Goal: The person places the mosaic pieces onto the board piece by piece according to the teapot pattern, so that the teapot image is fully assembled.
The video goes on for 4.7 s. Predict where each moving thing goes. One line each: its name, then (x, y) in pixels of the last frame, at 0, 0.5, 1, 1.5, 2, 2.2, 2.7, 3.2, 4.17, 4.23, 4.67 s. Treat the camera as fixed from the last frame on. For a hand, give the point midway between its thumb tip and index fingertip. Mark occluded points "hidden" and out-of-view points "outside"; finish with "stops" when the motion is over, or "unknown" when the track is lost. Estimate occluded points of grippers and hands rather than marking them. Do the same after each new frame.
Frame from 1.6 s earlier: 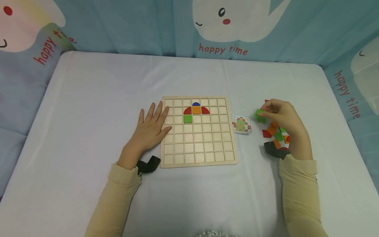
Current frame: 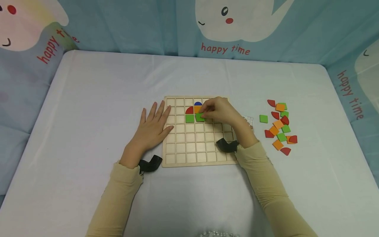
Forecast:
right hand: (197, 116) (197, 116) (204, 113) (227, 109) (246, 110) (251, 111) (260, 113) (262, 118) (262, 120) (262, 120) (260, 116)

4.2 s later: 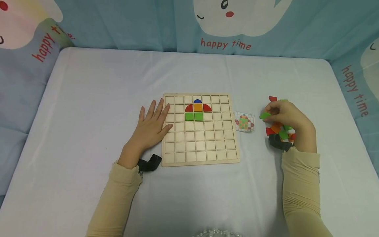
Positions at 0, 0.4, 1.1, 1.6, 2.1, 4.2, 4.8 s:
green square tile: (265, 116) (264, 111) (256, 108) (249, 108) (233, 110) (208, 116) (208, 116)
right hand: (263, 118) (261, 114) (253, 111) (247, 109) (231, 111) (218, 109) (253, 105)

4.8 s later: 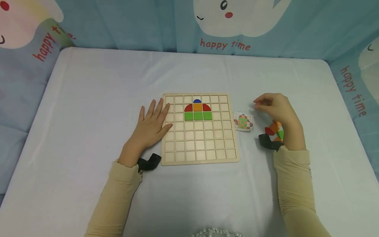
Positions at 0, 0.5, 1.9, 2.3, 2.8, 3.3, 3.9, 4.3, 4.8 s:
red quarter-circle tile: (276, 112) (276, 112) (275, 109) (274, 110) (262, 106) (239, 108) (220, 112) (216, 115) (216, 115)
right hand: (252, 105) (272, 106) (272, 107) (272, 108) (261, 104) (238, 107) (219, 111) (215, 114) (214, 114)

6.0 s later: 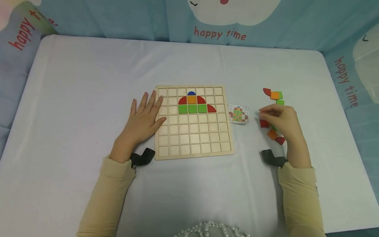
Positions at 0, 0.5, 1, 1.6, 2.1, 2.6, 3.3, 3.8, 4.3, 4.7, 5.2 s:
orange square tile: (269, 120) (269, 120) (268, 120) (264, 118) (265, 119) (265, 115) (242, 108) (212, 110) (188, 117) (185, 119) (185, 119)
right hand: (257, 113) (270, 119) (267, 122) (262, 119) (263, 120) (263, 114) (239, 109) (208, 111) (184, 117) stops

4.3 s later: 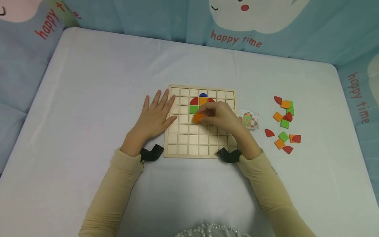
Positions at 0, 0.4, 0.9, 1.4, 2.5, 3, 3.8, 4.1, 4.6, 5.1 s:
green square tile: (290, 111) (290, 111) (290, 111) (290, 111) (290, 111) (290, 111) (290, 111) (290, 110) (290, 109) (291, 103)

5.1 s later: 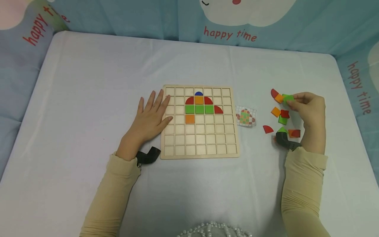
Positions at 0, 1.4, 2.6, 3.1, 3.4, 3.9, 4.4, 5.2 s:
green square tile: (288, 98) (229, 106) (203, 118) stops
right hand: (288, 99) (228, 104) (202, 116) (200, 117) (200, 117) (201, 116) (215, 113) (259, 107)

